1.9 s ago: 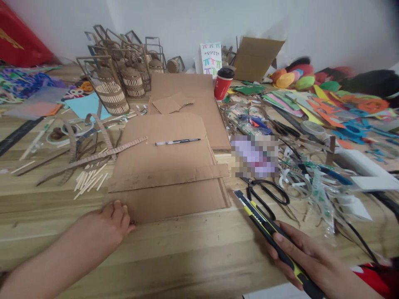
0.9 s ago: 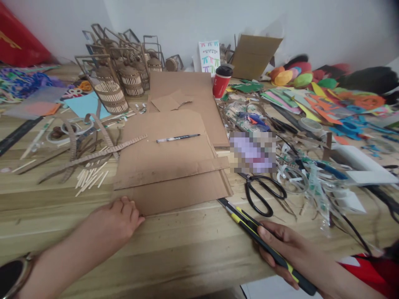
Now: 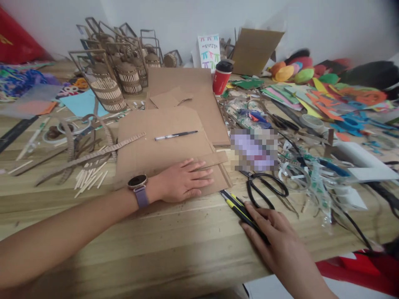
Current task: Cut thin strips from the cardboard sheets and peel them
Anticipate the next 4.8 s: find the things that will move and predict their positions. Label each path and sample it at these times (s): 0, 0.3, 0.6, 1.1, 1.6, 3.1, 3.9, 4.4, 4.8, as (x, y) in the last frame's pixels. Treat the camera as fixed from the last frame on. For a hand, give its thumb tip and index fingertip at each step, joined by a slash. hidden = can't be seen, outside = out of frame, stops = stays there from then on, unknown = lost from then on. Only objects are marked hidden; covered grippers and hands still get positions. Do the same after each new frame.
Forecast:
black and yellow utility knife: (246, 216) (244, 217) (243, 216) (246, 212) (242, 211) (231, 220) (230, 214) (229, 215) (223, 219)
left hand: (201, 193)/(212, 183) (201, 193)/(212, 182) (204, 191)/(214, 181) (205, 182)/(216, 174) (207, 182)/(217, 172) (206, 177)/(215, 168) (190, 208)/(196, 165) (182, 185)/(193, 170) (182, 184)/(193, 169)
right hand: (246, 224)/(242, 202) (243, 226)/(240, 204) (241, 222)/(239, 201) (245, 217)/(243, 198) (242, 219)/(239, 199) (230, 228)/(229, 204) (230, 220)/(228, 199) (228, 223)/(226, 200) (222, 225)/(222, 203)

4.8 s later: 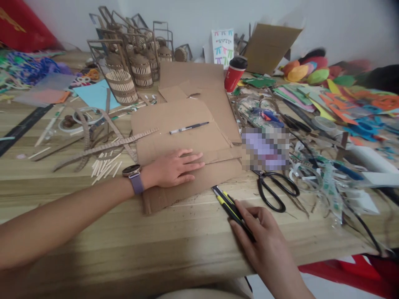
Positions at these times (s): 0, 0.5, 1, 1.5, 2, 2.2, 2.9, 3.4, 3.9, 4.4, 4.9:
black and yellow utility knife: (234, 213) (218, 219) (214, 220) (203, 223) (198, 225) (196, 227) (206, 222) (202, 224) (200, 227) (196, 227) (188, 233)
right hand: (233, 220)/(233, 198) (220, 229)/(219, 202) (214, 232)/(216, 204) (207, 236)/(207, 208) (202, 238)/(203, 209) (200, 239)/(201, 210) (211, 232)/(210, 204) (207, 234)/(206, 205) (204, 236)/(203, 207) (202, 238)/(200, 208) (197, 239)/(195, 211)

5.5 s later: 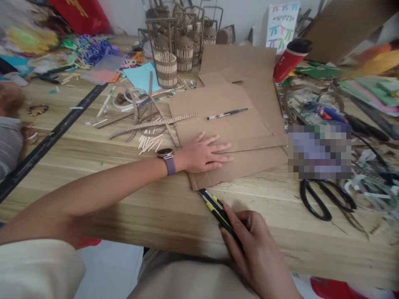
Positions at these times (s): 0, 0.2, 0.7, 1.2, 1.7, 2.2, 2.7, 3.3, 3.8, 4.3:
black and yellow utility knife: (220, 215) (218, 215) (217, 213) (218, 212) (276, 212) (300, 128) (279, 134) stops
brown cardboard sheet: (224, 131) (224, 131) (224, 131) (224, 131) (226, 131) (233, 131) (226, 131) (221, 121) (223, 127) (231, 126)
wide flat cardboard strip: (233, 146) (234, 146) (234, 146) (234, 145) (233, 146) (235, 146) (227, 144) (223, 130) (223, 143) (233, 147)
thin corrugated cardboard strip: hidden hidden hidden hidden hidden hidden hidden (222, 172) (229, 208) (232, 129)
right hand: (225, 226)/(221, 201) (223, 225)/(219, 202) (223, 225)/(218, 202) (226, 226)/(219, 203) (273, 225)/(270, 205) (292, 133)/(293, 127) (247, 175)/(242, 151) (250, 163)/(243, 143) (241, 168)/(235, 152) (239, 170)/(231, 162)

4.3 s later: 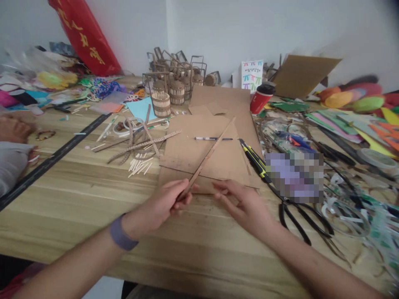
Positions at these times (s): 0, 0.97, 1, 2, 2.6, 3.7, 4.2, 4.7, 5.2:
thin corrugated cardboard strip: (208, 156) (199, 162) (199, 162) (197, 164) (208, 168) (193, 170) (204, 168) (201, 170) (194, 171)
left hand: (192, 179)/(196, 194) (209, 189)/(210, 187) (210, 190)/(211, 188) (212, 192)/(209, 191) (218, 198)/(218, 197) (215, 197)/(212, 193) (219, 203)/(221, 192) (218, 199)/(217, 193) (218, 198)/(210, 195)
right hand: (215, 193)/(211, 185) (204, 208)/(203, 207) (205, 207)/(204, 206) (210, 205)/(205, 208) (214, 211)/(210, 218) (216, 213)/(212, 207) (216, 218)/(211, 215) (217, 217)/(210, 213) (217, 214)/(212, 209)

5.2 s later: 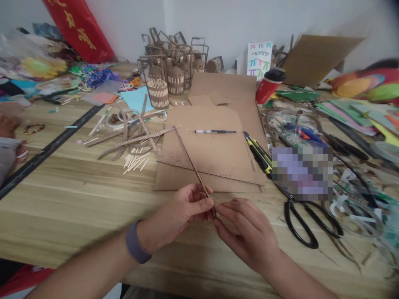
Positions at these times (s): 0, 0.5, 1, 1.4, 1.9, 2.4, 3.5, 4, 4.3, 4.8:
thin corrugated cardboard strip: (194, 168) (208, 166) (196, 166) (200, 167) (229, 158) (213, 166) (220, 166) (223, 166) (222, 165) (219, 165)
left hand: (220, 199)/(212, 194) (224, 205)/(218, 197) (223, 200)/(212, 195) (225, 210)/(214, 221) (217, 221)/(222, 231) (207, 219)/(209, 224) (206, 209)/(209, 219) (206, 207)/(208, 218) (207, 208)/(206, 216) (207, 204)/(209, 213)
right hand: (219, 216)/(213, 210) (221, 217)/(217, 224) (223, 215)/(216, 217) (226, 209)/(222, 212) (228, 219)/(223, 223) (226, 215)/(223, 220) (219, 212)/(219, 217) (225, 210)/(225, 216) (227, 208)/(229, 214) (224, 213)/(222, 219)

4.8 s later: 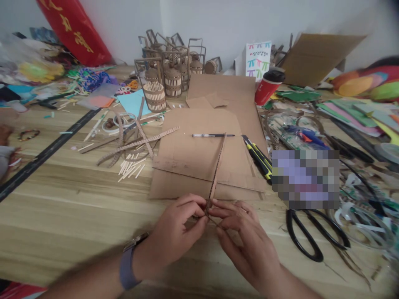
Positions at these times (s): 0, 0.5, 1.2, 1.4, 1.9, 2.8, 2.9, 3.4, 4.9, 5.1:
thin corrugated cardboard strip: (216, 173) (221, 173) (217, 176) (219, 175) (212, 177) (208, 181) (209, 180) (211, 184) (213, 186) (208, 186)
left hand: (203, 215)/(206, 225) (202, 216)/(200, 222) (202, 219)/(204, 230) (203, 219)/(203, 229) (206, 216)/(205, 227) (208, 223)/(205, 228) (208, 219)/(205, 229) (203, 224)/(201, 236) (204, 226)/(204, 238) (210, 221)/(208, 228)
right hand: (221, 226)/(220, 233) (225, 222)/(226, 228) (222, 225)/(217, 228) (228, 220)/(221, 222) (217, 226)/(219, 226) (223, 222)/(222, 228) (218, 225)/(218, 230) (224, 221)/(218, 224) (231, 220)/(227, 223) (225, 225)/(221, 229)

